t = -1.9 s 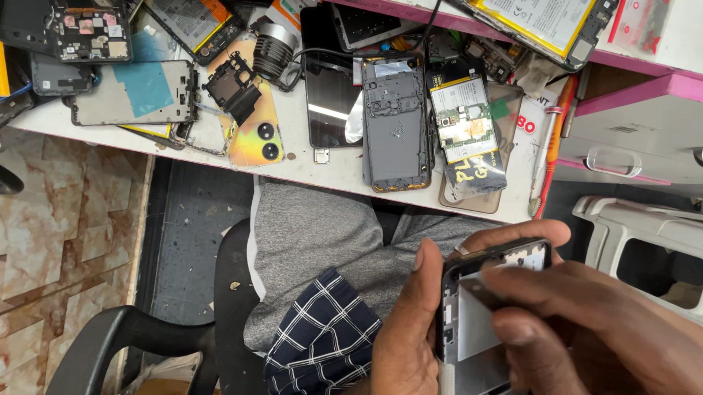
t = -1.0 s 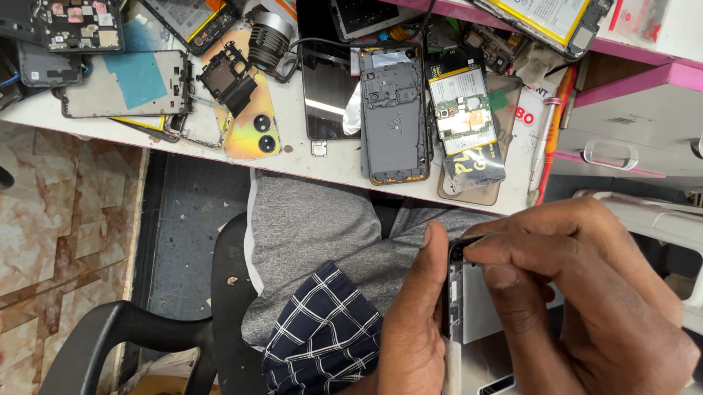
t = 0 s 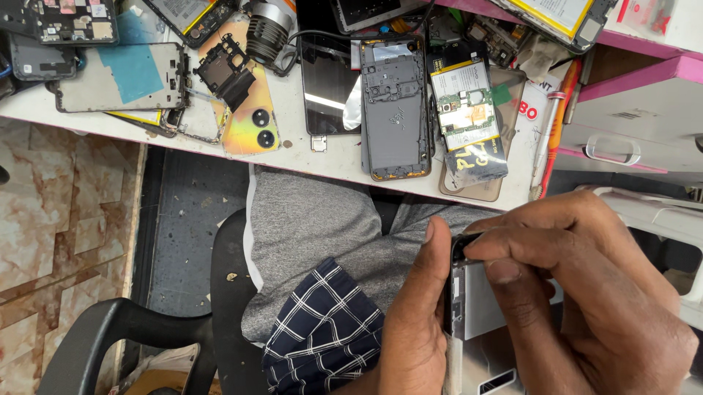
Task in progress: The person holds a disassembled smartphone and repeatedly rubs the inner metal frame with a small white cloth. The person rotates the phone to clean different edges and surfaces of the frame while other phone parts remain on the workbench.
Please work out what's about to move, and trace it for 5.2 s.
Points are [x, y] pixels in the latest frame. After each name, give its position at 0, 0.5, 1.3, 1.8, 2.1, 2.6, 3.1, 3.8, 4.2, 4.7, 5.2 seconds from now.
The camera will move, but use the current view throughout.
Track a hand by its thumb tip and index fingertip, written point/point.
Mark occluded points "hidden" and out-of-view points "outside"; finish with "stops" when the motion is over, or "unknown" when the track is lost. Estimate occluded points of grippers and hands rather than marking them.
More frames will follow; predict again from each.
disassembled smartphone frame: [488, 325] [488, 325] [485, 324] [483, 321] [481, 321] stops
thin flat metal scraper blade: [475, 261] [473, 260] [472, 259] [471, 259] [470, 262] [472, 266] [469, 262] [470, 256] [490, 259] [508, 271] [499, 265]
left hand: [425, 225]/[496, 237] [427, 224]/[509, 237] [425, 221]/[515, 234] [430, 218]/[515, 225] [430, 219]/[524, 223] [428, 220]/[528, 224] [425, 220]/[522, 222] [421, 222]/[513, 220] [425, 220]/[520, 218] [418, 219]/[518, 214] [421, 222]/[502, 225]
right hand: [495, 247]/[488, 241] [495, 249]/[484, 241] [480, 258]/[474, 256] [489, 260]/[491, 247] [484, 271]/[492, 247] [489, 274]/[493, 252] [486, 271]/[481, 255] [487, 263]/[486, 244] [482, 272]/[489, 235] [469, 264]/[481, 247] [467, 264]/[471, 245]

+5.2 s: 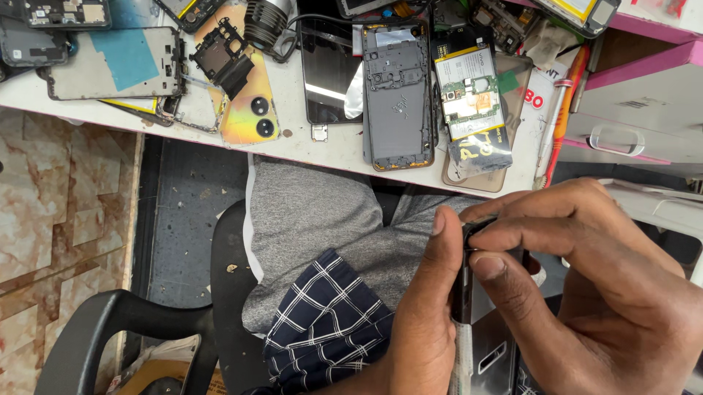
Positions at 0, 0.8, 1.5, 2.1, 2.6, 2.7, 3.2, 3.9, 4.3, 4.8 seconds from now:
disassembled smartphone frame: [488, 312] [488, 310] [487, 311] [492, 309] [480, 299] [479, 295] [478, 286] [474, 297] stops
thin flat metal scraper blade: [514, 255] [516, 265] [516, 272] [495, 245] hidden hidden hidden hidden hidden hidden
left hand: [431, 210]/[513, 213] [432, 205]/[524, 207] [432, 205]/[523, 212] [435, 205]/[525, 209] [429, 201]/[514, 188] [436, 213]/[512, 183] [449, 248]/[504, 180] [414, 202]/[517, 193] [413, 193]/[519, 194] [408, 181]/[524, 188]
right hand: [480, 253]/[484, 234] [477, 272]/[478, 251] [476, 280]/[479, 261] [499, 247]/[502, 233] [491, 275]/[502, 244] [492, 280]/[500, 253] [504, 303]/[504, 288] [500, 310]/[504, 296] [495, 322]/[502, 309] [505, 351]/[514, 337]

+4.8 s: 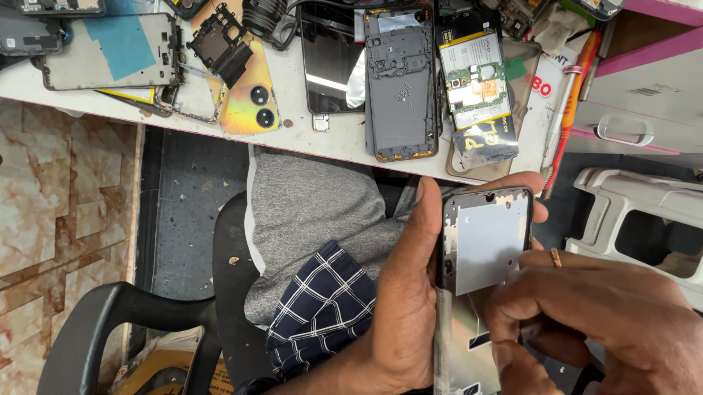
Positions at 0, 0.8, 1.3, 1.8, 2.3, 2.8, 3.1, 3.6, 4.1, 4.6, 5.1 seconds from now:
disassembled smartphone frame: [482, 296] [468, 292] [454, 288] [461, 292] [480, 289] [467, 287] [471, 281] [447, 275] [448, 272] [500, 283] [500, 285]
thin flat metal scraper blade: hidden hidden [634, 163] [626, 190] [615, 212] [648, 223] [611, 215] [560, 212] [548, 208] [478, 256] [478, 249]
left hand: [412, 180]/[529, 186] [392, 175]/[509, 187] [369, 165]/[506, 188] [362, 169]/[527, 173] [373, 182]/[561, 206] [364, 183]/[541, 202] [363, 184]/[537, 200] [334, 160]/[503, 165] [331, 158]/[504, 159] [402, 193]/[529, 186] [411, 186]/[531, 182]
right hand: [511, 351]/[521, 337] [540, 291]/[534, 273] [672, 159]/[625, 159] [659, 202]/[615, 166] [684, 165]/[666, 139] outside [695, 155]/outside [602, 210]/[633, 207] [565, 226]/[557, 201] [498, 276]/[496, 240] [501, 263]/[497, 233]

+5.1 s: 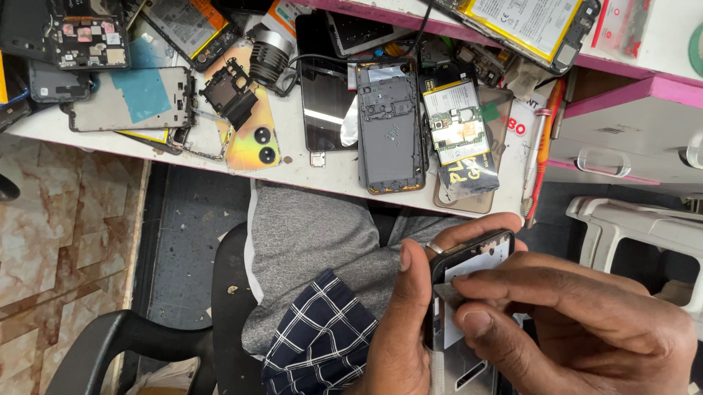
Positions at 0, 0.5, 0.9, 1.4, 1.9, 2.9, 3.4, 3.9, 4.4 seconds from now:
thin flat metal scraper blade: [450, 294] [449, 294] [445, 306] [437, 307] [430, 310] [433, 307] [441, 285] [433, 276] [429, 281]
left hand: [388, 238]/[500, 230] [392, 237]/[505, 231] [390, 230]/[507, 236] [381, 230]/[500, 235] [375, 226]/[492, 227] [378, 222]/[497, 226] [387, 226]/[493, 229] [392, 226]/[469, 231] [389, 226]/[463, 223]
right hand: [471, 309]/[468, 280] [466, 312]/[463, 283] [469, 331]/[463, 292] [455, 332]/[450, 302] [451, 329]/[449, 292] [452, 325]/[444, 296] [461, 303]/[453, 273] [457, 280]/[444, 263] [456, 284]/[443, 270]

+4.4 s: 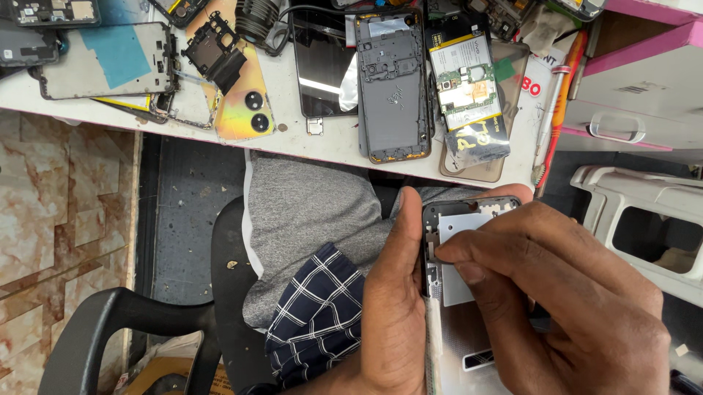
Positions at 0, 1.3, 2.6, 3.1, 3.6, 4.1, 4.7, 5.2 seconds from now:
thin flat metal scraper blade: [437, 258] hidden hidden hidden hidden [481, 247] [508, 251] [511, 251]
left hand: [393, 199]/[473, 195] [404, 191]/[495, 191] [408, 200]/[515, 203] [411, 202]/[515, 205] [419, 200]/[507, 201] [412, 194]/[523, 190] [406, 193]/[517, 190] [406, 193]/[521, 190]
right hand: [467, 260]/[453, 245] [476, 254]/[467, 247] [487, 242]/[483, 246] [486, 233]/[479, 235] [488, 253]/[469, 246] [492, 251]/[477, 225] [484, 263]/[481, 238] [486, 259]/[486, 235]

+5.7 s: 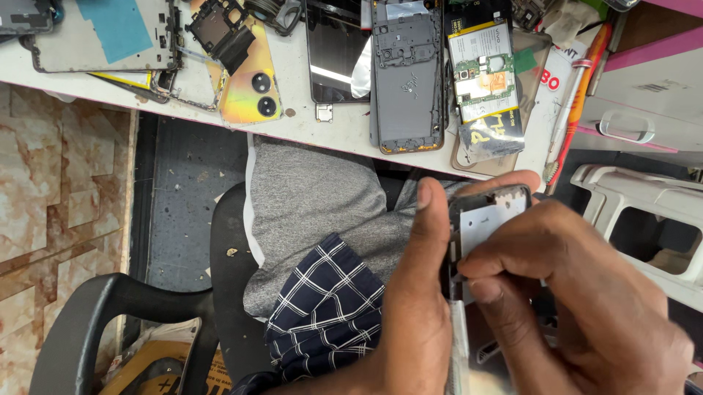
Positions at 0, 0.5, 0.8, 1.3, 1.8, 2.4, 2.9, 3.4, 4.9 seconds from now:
disassembled smartphone frame: [485, 296] [481, 296] [480, 291] [476, 288] [428, 269] [459, 261] [472, 264] [506, 284] [505, 289]
thin flat metal scraper blade: [461, 278] hidden hidden hidden [545, 245] [470, 257] [488, 235] [488, 207] [488, 215]
left hand: [420, 184]/[533, 192] [405, 190]/[516, 193] [397, 187]/[511, 187] [390, 183]/[511, 180] [316, 166]/[454, 143] [339, 182]/[450, 198] [405, 193]/[494, 198] [442, 199]/[513, 194] [443, 204]/[508, 211]
right hand: [473, 277]/[482, 262] [470, 283]/[482, 270] [452, 284]/[473, 278] [491, 274]/[514, 273] [521, 253]/[521, 231] [426, 297]/[479, 235] [505, 260]/[506, 235] [507, 216]/[511, 190] [504, 220]/[513, 197]

